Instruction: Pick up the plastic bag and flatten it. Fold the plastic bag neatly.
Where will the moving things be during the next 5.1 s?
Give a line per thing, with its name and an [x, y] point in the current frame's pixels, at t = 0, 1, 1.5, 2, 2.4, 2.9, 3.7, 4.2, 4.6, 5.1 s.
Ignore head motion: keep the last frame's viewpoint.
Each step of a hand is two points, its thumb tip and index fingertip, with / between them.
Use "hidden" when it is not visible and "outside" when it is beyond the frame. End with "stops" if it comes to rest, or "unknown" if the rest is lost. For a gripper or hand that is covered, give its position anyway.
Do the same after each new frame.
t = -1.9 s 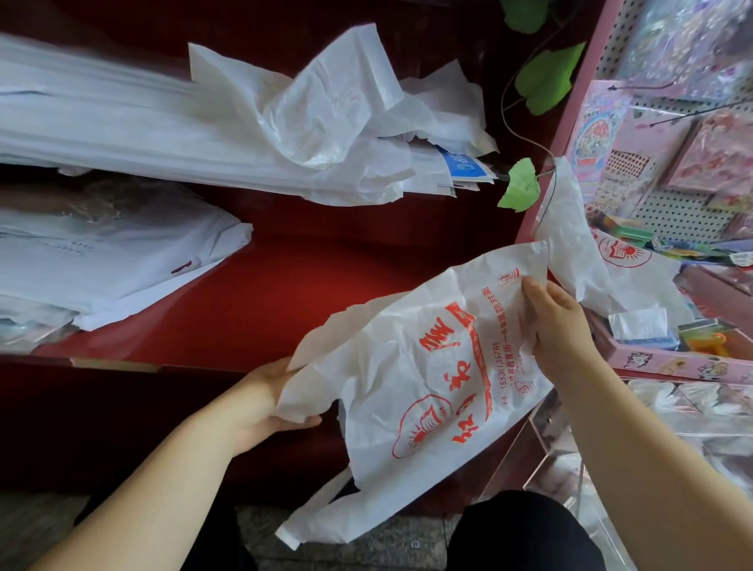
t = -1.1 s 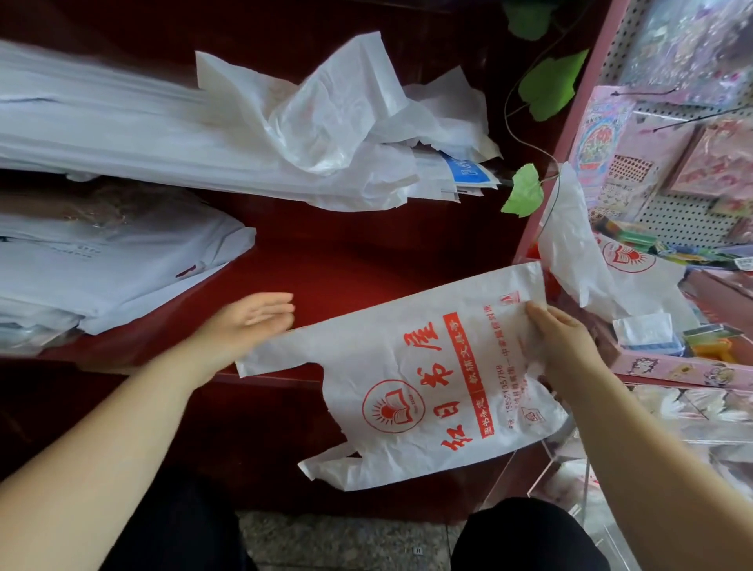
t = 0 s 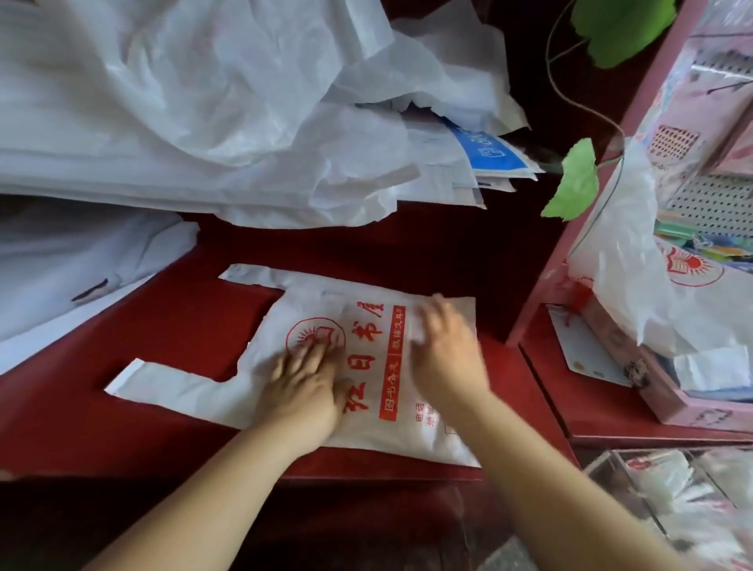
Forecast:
white plastic bag with red print: [359, 371] [351, 391] [323, 397] [362, 380] [380, 385] [372, 432] [386, 380] [373, 388] [376, 378] [375, 381]
left hand: [347, 362]/[338, 324] [352, 323]/[348, 296] [236, 347]/[225, 316] [242, 492]/[248, 374] [183, 496]/[222, 447] [153, 470]/[156, 446] [281, 287]/[286, 273] [360, 441]/[359, 360] [336, 390]/[337, 343] [339, 386]/[337, 344]
right hand: [417, 330]/[422, 284] [429, 417]/[432, 340] [405, 376]/[426, 315] outside/[402, 445] [436, 539]/[424, 468] [483, 491]/[465, 515] [479, 378]/[474, 413] [462, 372]/[469, 394] [449, 355]/[462, 369] [360, 435]/[372, 422]

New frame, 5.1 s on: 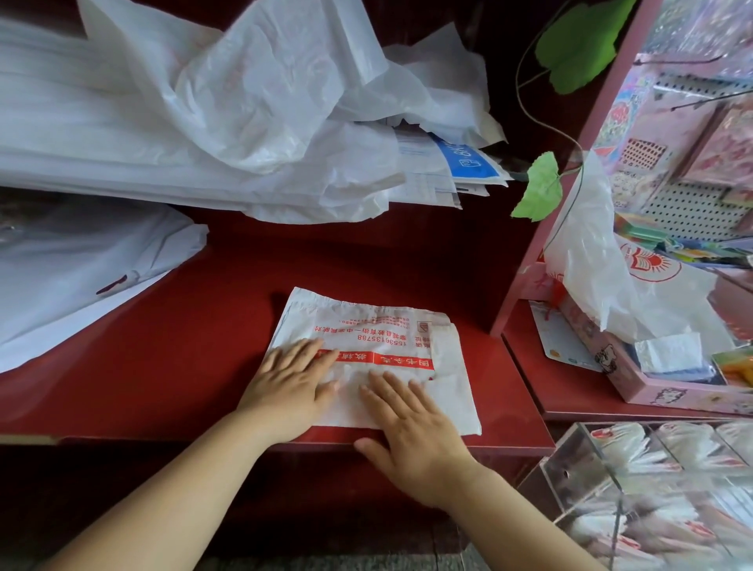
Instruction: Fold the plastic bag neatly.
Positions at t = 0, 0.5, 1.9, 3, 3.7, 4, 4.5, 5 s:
white plastic bag with red print: [371, 363] [370, 364] [380, 393] [375, 380] [377, 383] [375, 385] [373, 389] [332, 404]
left hand: [339, 367]/[337, 332] [336, 363]/[315, 318] [262, 397]/[253, 426] [281, 353]/[269, 348] [352, 370]/[346, 332] [347, 372]/[345, 332] [357, 391]/[319, 336] [236, 460]/[276, 448]
right hand: [357, 404]/[368, 400] [466, 375]/[477, 347] [492, 404]/[502, 429] [483, 360]/[476, 353] [416, 345]/[409, 318] [392, 368]/[410, 339] [425, 403]/[428, 393] [372, 383]/[380, 366]

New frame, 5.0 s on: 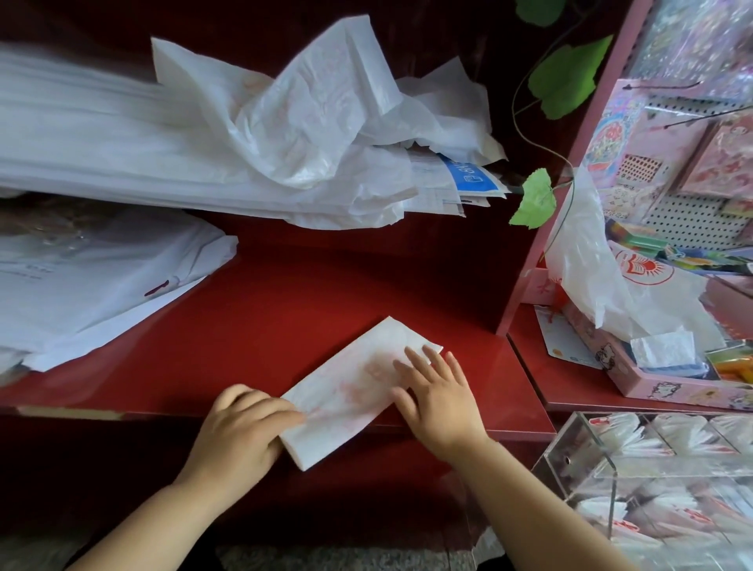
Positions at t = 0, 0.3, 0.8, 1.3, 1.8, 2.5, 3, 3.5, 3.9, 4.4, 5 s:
white plastic bag with red print: [353, 389] [393, 387] [398, 363] [387, 376] [392, 380] [390, 391] [386, 380] [395, 382] [391, 384] [385, 412] [477, 458]
left hand: [273, 431]/[304, 426] [372, 434]/[382, 395] [368, 385]/[364, 401] [367, 390]/[353, 362] [379, 403]/[388, 365] [371, 417]/[373, 402] [357, 369]/[335, 340] [399, 380]/[388, 371] [404, 419]/[394, 347] [370, 452]/[372, 405] [510, 479]/[527, 442]
right hand: [388, 369]/[394, 360] [405, 435]/[395, 421] [425, 377]/[448, 403] [427, 380]/[421, 378] [428, 391]/[431, 343] [431, 423]/[419, 406] [422, 366]/[422, 382] [426, 359]/[430, 362] [409, 383]/[400, 371] [394, 463]/[400, 415] [500, 469]/[489, 439]

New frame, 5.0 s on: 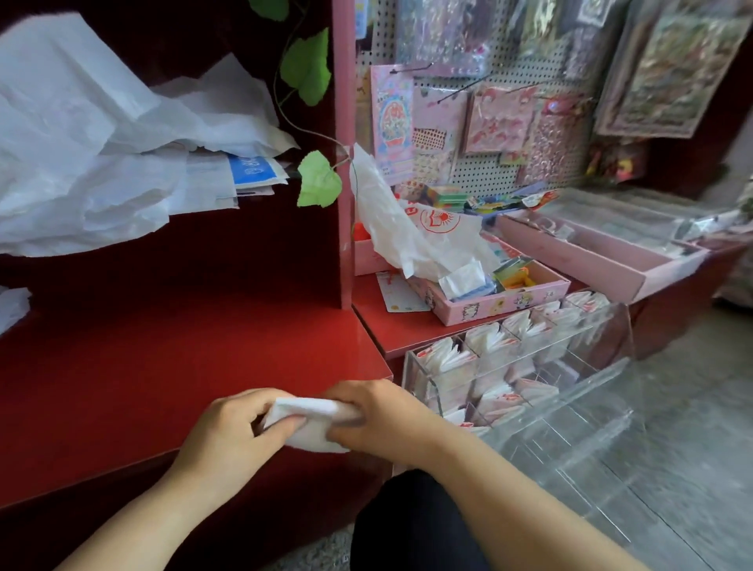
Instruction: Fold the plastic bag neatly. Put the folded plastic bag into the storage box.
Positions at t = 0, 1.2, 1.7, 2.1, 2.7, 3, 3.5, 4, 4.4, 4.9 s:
white plastic bag with red print: [308, 423] [537, 327] [551, 356] [533, 383] [524, 389] [524, 389] hidden hidden hidden hidden
white plastic bag with red print: [394, 230] [394, 230] [394, 230] [394, 230] [394, 230] [394, 230] [384, 216] [370, 237] [260, 356] [226, 350]
left hand: [303, 428]/[324, 391] [529, 318]/[533, 313] [546, 339]/[544, 333] [534, 377]/[526, 372] [508, 368]/[521, 370] [395, 343]/[395, 342] [277, 350]/[262, 318] [237, 351]/[252, 345] [161, 372]/[188, 374] [21, 423]/[7, 405]
right hand: [326, 423]/[316, 402] [553, 381]/[541, 363] [569, 397]/[536, 387] [572, 400]/[541, 388] [546, 413]/[529, 412] [538, 353]/[535, 339] [381, 251]/[418, 212] [391, 277]/[387, 256] [269, 385]/[262, 398] [320, 386]/[296, 373]

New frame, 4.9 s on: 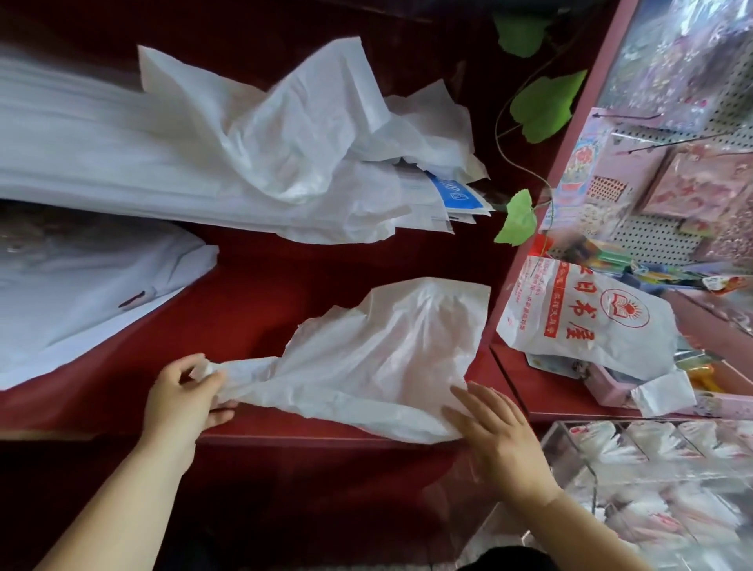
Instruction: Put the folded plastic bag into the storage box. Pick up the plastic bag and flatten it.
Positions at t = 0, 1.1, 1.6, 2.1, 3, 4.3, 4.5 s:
white plastic bag with red print: [382, 359] [375, 371] [376, 373] [375, 375] [383, 415] [377, 404] [366, 383]
left hand: [221, 369]/[212, 349] [235, 364]/[235, 356] [212, 382]/[210, 358] [171, 380]/[184, 359] [321, 320]/[322, 304] [337, 316]/[340, 294] [385, 407]/[383, 367]
right hand: [469, 430]/[442, 405] [472, 419]/[470, 387] [492, 405]/[483, 392] [496, 430]/[470, 410] [438, 379]/[425, 340] [409, 366]/[421, 338] [403, 358]/[413, 331]

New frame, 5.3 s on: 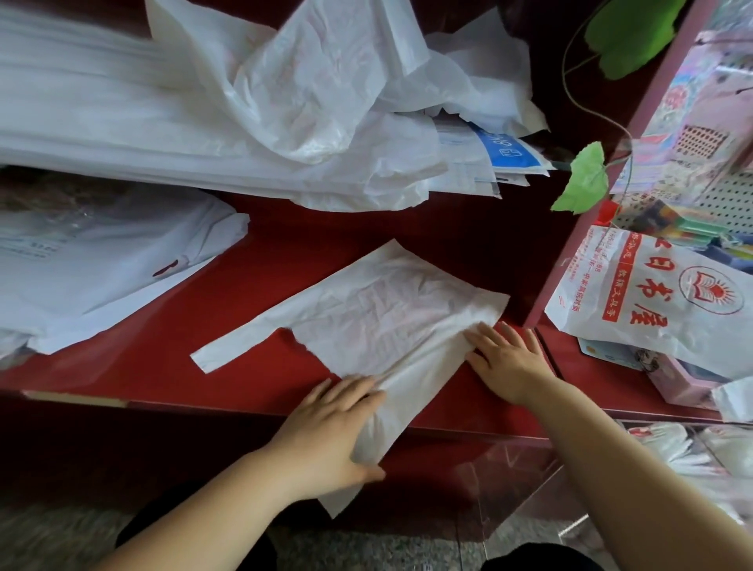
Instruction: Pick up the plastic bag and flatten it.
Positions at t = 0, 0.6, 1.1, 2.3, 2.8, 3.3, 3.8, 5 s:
white plastic bag with red print: [382, 330] [398, 345] [418, 354] [403, 342] [413, 338] [413, 335] [410, 336] [407, 351]
left hand: [395, 457]/[390, 369] [385, 517]/[383, 412] [305, 436]/[320, 399] [305, 279]/[301, 296] [321, 346]/[316, 319] [357, 345]/[355, 324] [341, 368]/[343, 367] [317, 371]/[310, 374]
right hand: [464, 346]/[459, 319] [464, 434]/[440, 417] [500, 448]/[473, 420] [474, 333]/[481, 352] [499, 350]/[490, 358] [489, 341]/[486, 355] [481, 335]/[495, 353] [480, 392]/[467, 382]

